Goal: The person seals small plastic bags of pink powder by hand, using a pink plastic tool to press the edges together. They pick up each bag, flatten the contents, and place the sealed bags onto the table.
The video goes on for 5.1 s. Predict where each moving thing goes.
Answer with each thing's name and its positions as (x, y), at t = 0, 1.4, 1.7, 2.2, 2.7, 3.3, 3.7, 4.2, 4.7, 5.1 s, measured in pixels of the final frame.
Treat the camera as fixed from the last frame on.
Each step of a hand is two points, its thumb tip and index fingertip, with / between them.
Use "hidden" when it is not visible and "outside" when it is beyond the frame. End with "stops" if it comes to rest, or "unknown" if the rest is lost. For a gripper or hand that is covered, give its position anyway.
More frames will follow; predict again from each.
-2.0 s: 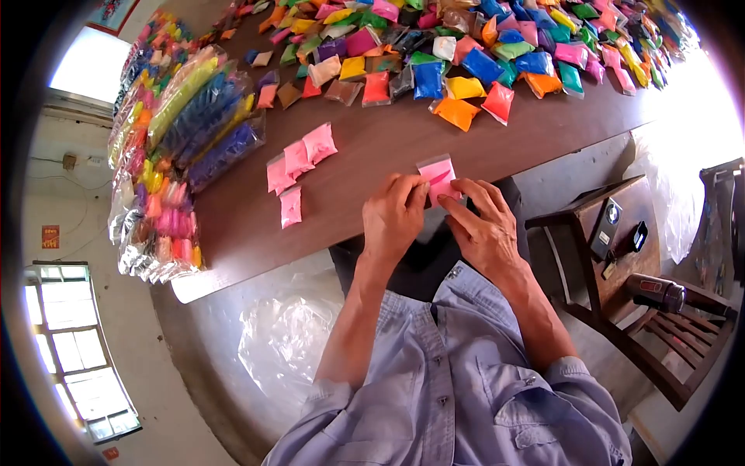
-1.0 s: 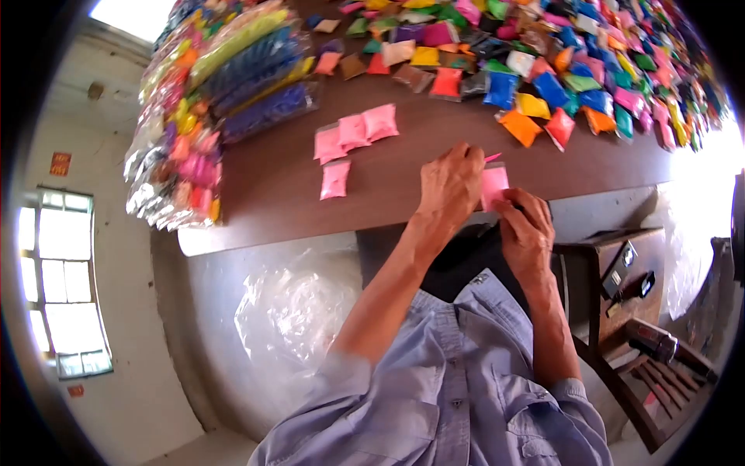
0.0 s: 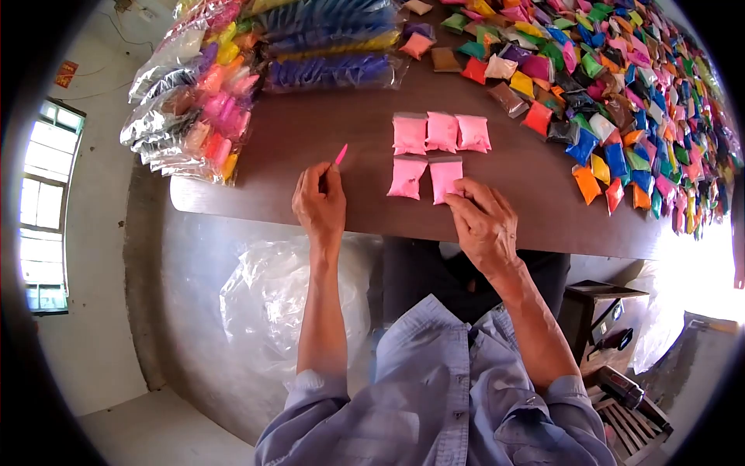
small bag of pink powder: hidden hidden hidden hidden hidden hidden (668, 136) (573, 195) (542, 211) (543, 214)
left hand: (332, 167)/(329, 168) (329, 169)/(327, 171) (332, 168)/(330, 169) (329, 170)/(328, 169) (327, 169)/(323, 167) (327, 166)/(324, 168) (326, 167)/(324, 169) (334, 167)/(330, 166) (418, 196)/(408, 186) (544, 210)/(532, 201)
right hand: (457, 206)/(451, 198) (475, 224)/(476, 219) (473, 229)/(477, 220) (477, 233)/(480, 221) (665, 184)/(665, 179) (642, 134)/(644, 136) (662, 142)/(663, 145) (566, 205)/(567, 195) (548, 216)/(553, 205) (547, 218)/(552, 208)

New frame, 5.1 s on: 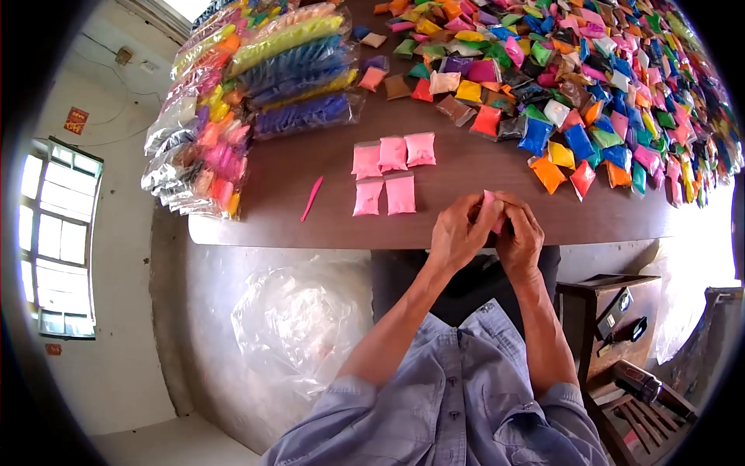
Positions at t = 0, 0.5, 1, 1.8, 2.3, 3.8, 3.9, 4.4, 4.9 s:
left hand: (491, 206)/(484, 201) (489, 210)/(482, 198) (489, 205)/(484, 205) (484, 205)/(476, 212) (494, 209)/(480, 219) (490, 215)/(476, 220) (489, 217)/(474, 220) (490, 215)/(482, 208) (487, 211)/(487, 204)
right hand: (502, 214)/(499, 203) (504, 205)/(503, 197) (500, 209)/(501, 203) (502, 207)/(501, 205) (514, 199)/(514, 198) (509, 198)/(508, 196) (510, 199)/(508, 197) (502, 207)/(503, 203) (504, 208)/(503, 204)

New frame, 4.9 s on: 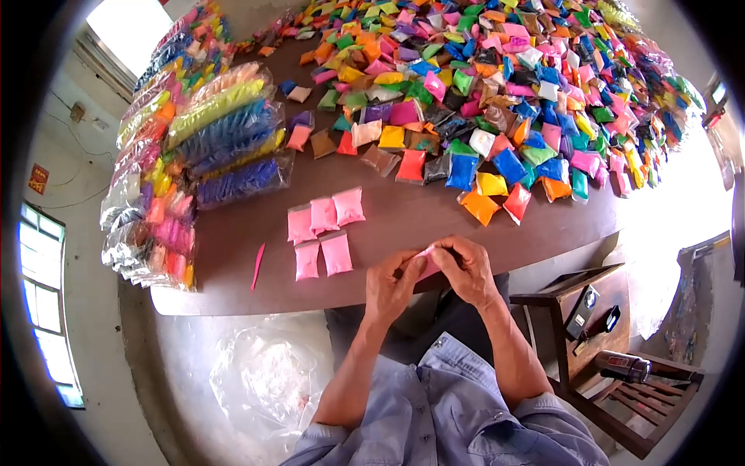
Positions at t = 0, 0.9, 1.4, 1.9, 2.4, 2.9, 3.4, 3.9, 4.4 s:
small bag of pink powder: (427, 262) (423, 263) (421, 260) (418, 252) (423, 246) (424, 246) (427, 248) (422, 250) (418, 255)

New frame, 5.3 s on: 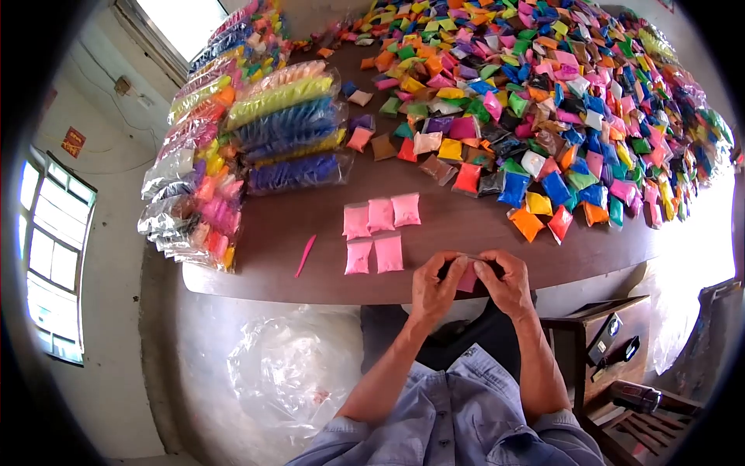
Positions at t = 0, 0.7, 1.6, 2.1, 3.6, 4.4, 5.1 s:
small bag of pink powder: (467, 274) (470, 272) (469, 273) (471, 271) (469, 251) stops
right hand: (479, 265)/(479, 262) (478, 265)/(479, 257) (475, 266)/(478, 259) (480, 262)/(480, 257) (477, 261)/(481, 253) stops

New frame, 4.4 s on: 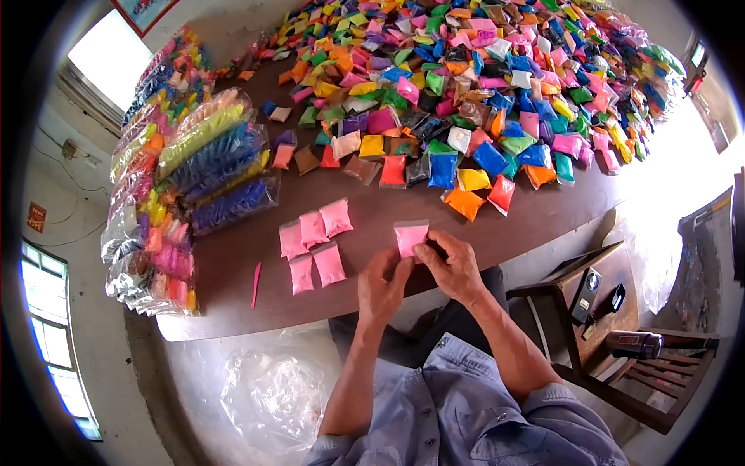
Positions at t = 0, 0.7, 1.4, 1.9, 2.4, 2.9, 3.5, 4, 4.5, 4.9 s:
small bag of pink powder: (411, 239) (411, 243) (414, 259) (411, 262) (415, 266) (416, 268) (409, 261) (409, 255) (410, 244) (412, 246)
left hand: (406, 258)/(401, 253) (405, 259)/(400, 256) (404, 260)/(400, 253) (401, 260)/(401, 256) (403, 257)/(401, 254) (405, 258)/(401, 253) (406, 257)/(395, 267) (408, 255)/(393, 268) (412, 256)/(403, 256) (407, 259)/(403, 257)

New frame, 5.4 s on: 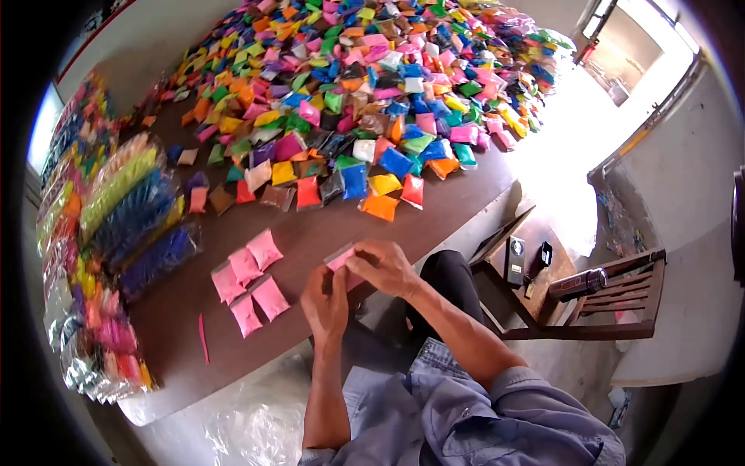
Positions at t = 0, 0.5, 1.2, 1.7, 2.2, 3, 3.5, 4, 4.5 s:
left hand: (339, 269)/(332, 270) (335, 266)/(333, 264) (334, 264)/(334, 265) (330, 265)/(328, 265) (323, 269)/(327, 271) (323, 268)/(322, 268) (327, 262)/(324, 268) (332, 268)/(328, 272) (343, 267)/(331, 259)
right hand: (352, 261)/(354, 257) (350, 263)/(349, 255) (348, 260)/(345, 252) (341, 255)/(338, 248) (330, 258)/(330, 256) (341, 258)/(337, 256) (345, 254)/(343, 251) (344, 255)/(346, 260) (346, 253)/(348, 256)

